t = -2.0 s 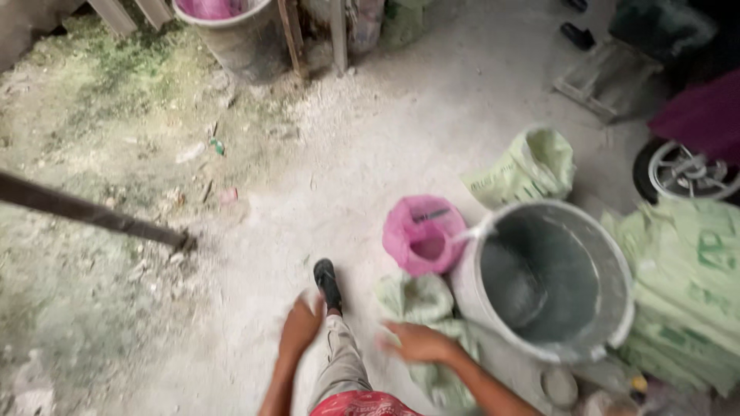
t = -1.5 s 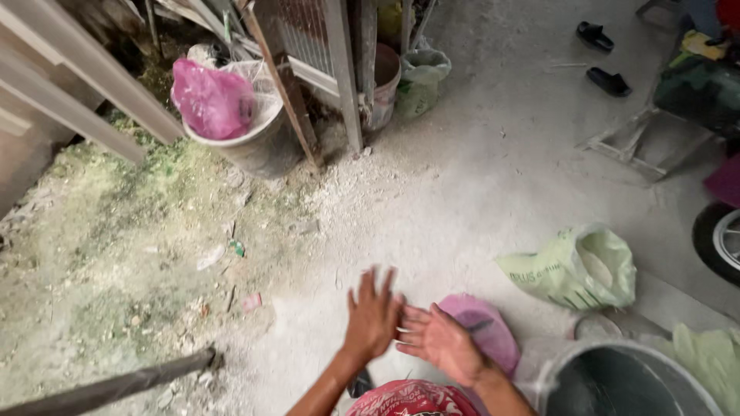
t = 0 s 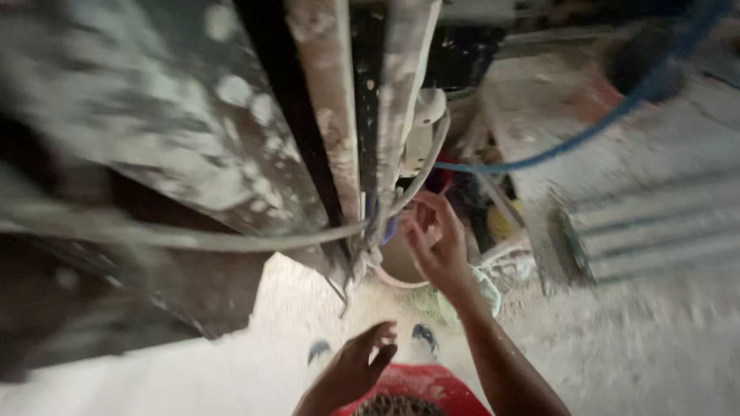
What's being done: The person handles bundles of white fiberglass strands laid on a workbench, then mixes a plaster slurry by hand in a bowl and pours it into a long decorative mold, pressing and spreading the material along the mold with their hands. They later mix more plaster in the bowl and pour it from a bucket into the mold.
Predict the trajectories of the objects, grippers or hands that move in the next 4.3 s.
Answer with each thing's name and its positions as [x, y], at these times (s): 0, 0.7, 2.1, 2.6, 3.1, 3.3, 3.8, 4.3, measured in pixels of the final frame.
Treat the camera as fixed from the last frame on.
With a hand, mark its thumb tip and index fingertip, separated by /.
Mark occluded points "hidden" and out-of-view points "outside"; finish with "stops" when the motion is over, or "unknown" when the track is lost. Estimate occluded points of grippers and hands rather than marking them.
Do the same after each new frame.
black power cord with plug: hidden [264, 301] [271, 249] [288, 236] [328, 237] [327, 229] [339, 216] [363, 201]
left hand: [395, 345]/[393, 322] [325, 332]/[315, 312] [338, 297]/[317, 277] [361, 263]/[355, 267] [340, 251]/[326, 260] [341, 238]/[324, 249] [354, 226]/[332, 238] [389, 228]/[347, 216]
right hand: [406, 219]/[416, 195] [312, 296]/[319, 262] [385, 184]/[401, 176] [422, 235]/[419, 223] [407, 213]/[416, 183] [382, 186]/[390, 157] [386, 188]/[388, 162] [416, 202]/[424, 173]

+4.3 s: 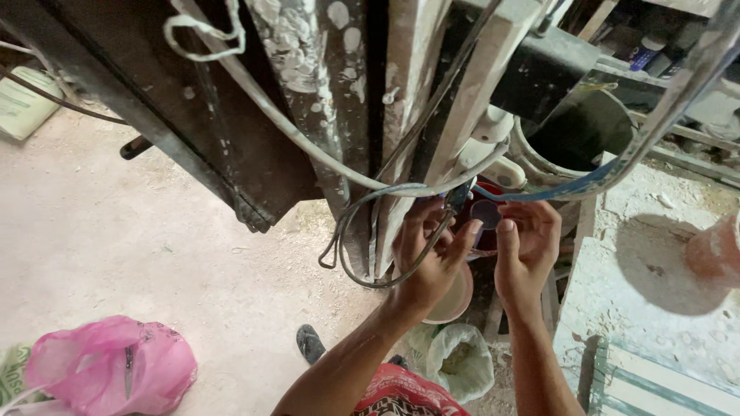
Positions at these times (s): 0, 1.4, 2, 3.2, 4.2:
black power cord with plug: [456, 199] [436, 187] [527, 187] hidden hidden
left hand: [473, 226]/[441, 197] [452, 208]/[425, 194] [400, 313]/[395, 304] [161, 300]/[161, 300] outside
right hand: [506, 218]/[527, 196] [489, 236]/[499, 216] [419, 319]/[412, 312] [239, 227]/[248, 244] outside

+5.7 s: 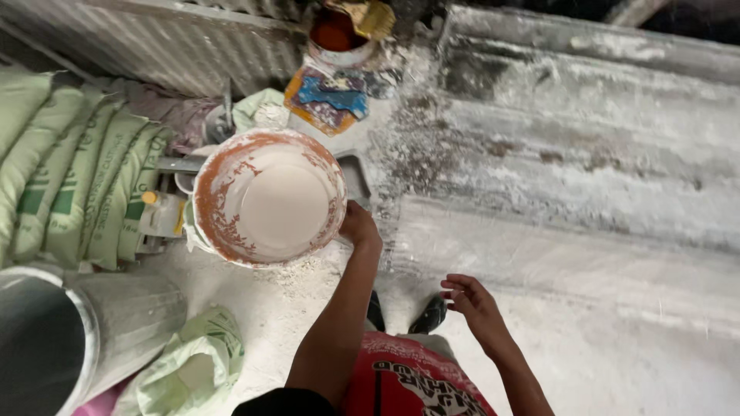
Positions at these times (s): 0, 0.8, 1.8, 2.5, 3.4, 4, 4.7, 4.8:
metal scoop with black handle: [354, 180] [282, 192] [296, 193] [404, 203] [394, 216] [513, 218] [733, 252] outside
left hand: [346, 195]/[349, 194] [277, 195]/[259, 177] [274, 207]/[277, 192] [374, 205]/[380, 188] [379, 210]/[379, 198] [508, 208]/[501, 196] [730, 245]/[727, 229] outside
right hand: [455, 290]/[449, 277] [445, 249]/[432, 246] [455, 263]/[444, 256] [493, 297]/[485, 286] [501, 325]/[492, 313] [617, 376]/[604, 360] outside outside

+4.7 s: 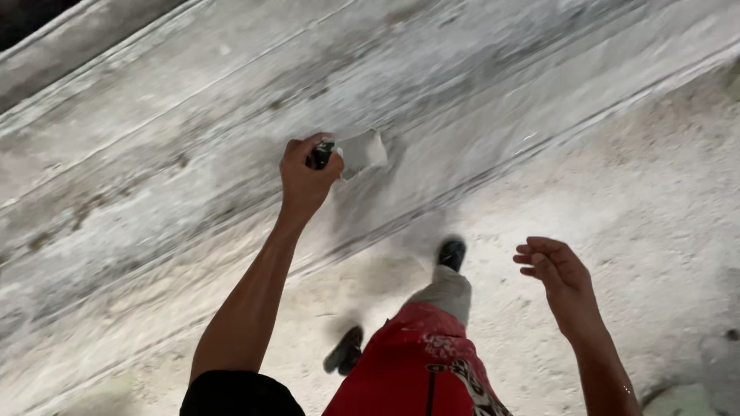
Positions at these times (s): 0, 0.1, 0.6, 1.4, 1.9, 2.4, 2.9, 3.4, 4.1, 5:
metal scoop with black handle: [353, 154] [386, 134] [543, 51] outside [716, 1] [545, 86] [400, 158] [211, 263] outside outside
left hand: [337, 154]/[330, 137] [373, 133]/[364, 116] [539, 64]/[528, 40] outside [736, 16]/outside [569, 81]/[551, 72] [420, 153]/[390, 149] [241, 256]/[210, 265] outside outside
right hand: [540, 253]/[531, 239] [588, 237]/[577, 224] [738, 126]/[717, 119] outside outside [700, 60]/[677, 64] [488, 127]/[472, 131] [315, 196]/[308, 199] [147, 291]/[151, 290] [131, 302]/[133, 298]

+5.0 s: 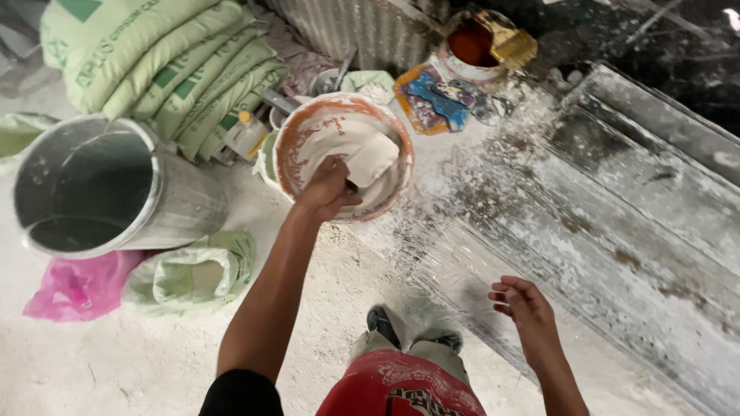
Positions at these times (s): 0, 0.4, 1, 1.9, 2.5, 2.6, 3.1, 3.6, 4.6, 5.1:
metal scoop with black handle: [369, 163] [408, 197] [406, 249] [520, 307] outside outside outside outside outside outside
left hand: [347, 166]/[352, 158] [375, 208]/[384, 187] [397, 246]/[400, 234] [519, 308]/[517, 289] outside outside outside outside outside outside
right hand: [511, 290]/[502, 279] [528, 322]/[520, 309] [528, 362]/[520, 350] outside outside outside outside outside outside outside

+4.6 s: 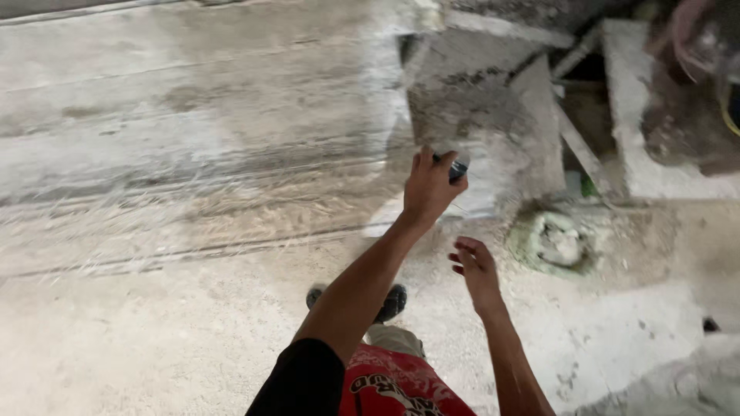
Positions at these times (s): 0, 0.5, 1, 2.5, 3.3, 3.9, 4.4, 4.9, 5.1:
metal scoop with black handle: [458, 165] [212, 198] [50, 198] outside outside hidden hidden hidden hidden
left hand: [465, 178]/[456, 151] [220, 200]/[194, 187] [85, 209]/[51, 196] outside outside outside outside [116, 338]/[74, 359] [183, 319]/[138, 337]
right hand: [462, 249]/[458, 239] [367, 224]/[362, 219] [176, 224]/[175, 223] outside outside outside [58, 229]/[31, 207] [210, 208]/[183, 190] [260, 204]/[232, 186]

